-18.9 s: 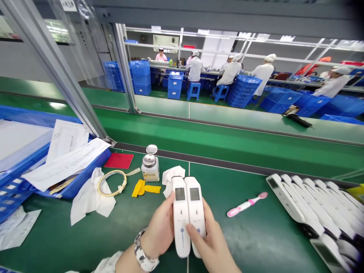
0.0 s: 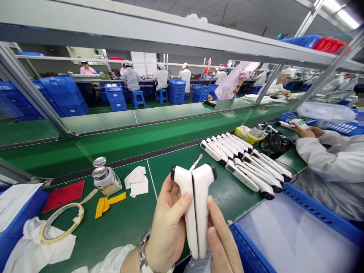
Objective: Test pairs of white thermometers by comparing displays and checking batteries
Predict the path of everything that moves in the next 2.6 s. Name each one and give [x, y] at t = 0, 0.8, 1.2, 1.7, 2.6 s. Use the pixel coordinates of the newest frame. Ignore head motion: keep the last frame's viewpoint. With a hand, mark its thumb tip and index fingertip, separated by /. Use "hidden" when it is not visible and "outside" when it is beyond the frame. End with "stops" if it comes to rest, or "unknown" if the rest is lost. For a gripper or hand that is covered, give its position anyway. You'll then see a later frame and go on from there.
white infrared thermometer: [187, 206] [198, 214] [195, 212] stops
white infrared thermometer: [202, 206] [217, 216] [215, 217] [212, 215] [212, 217]
left hand: [189, 187]/[181, 171] [194, 190]/[181, 167] [196, 190]/[187, 168] [196, 189]/[188, 170] [201, 196]/[187, 178]
right hand: [212, 227]/[211, 202] [216, 214]/[216, 188] [222, 212]/[210, 186] [218, 210]/[207, 185] [221, 219]/[211, 195]

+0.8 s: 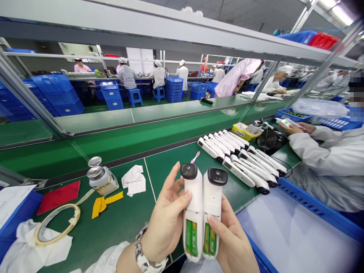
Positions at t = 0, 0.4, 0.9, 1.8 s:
left hand: [190, 187]/[177, 165] [191, 188]/[182, 165] [191, 186]/[183, 168] [196, 193]/[182, 176]
right hand: [211, 210]/[211, 185] [217, 208]/[205, 183] [213, 206]/[203, 182] [217, 215]/[207, 192]

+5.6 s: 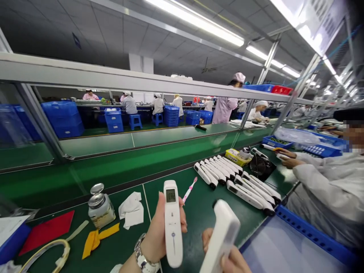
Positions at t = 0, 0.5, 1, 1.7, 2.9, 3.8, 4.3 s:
white infrared thermometer: [173, 223] [189, 243] [189, 247] [191, 247] [186, 243] [190, 240] [186, 238]
left hand: [164, 192]/[184, 204] [178, 205]/[207, 222] [178, 206]/[211, 225] [207, 254]/[209, 231] [186, 214]/[188, 205] [194, 218]/[188, 208] [194, 215]/[188, 206]

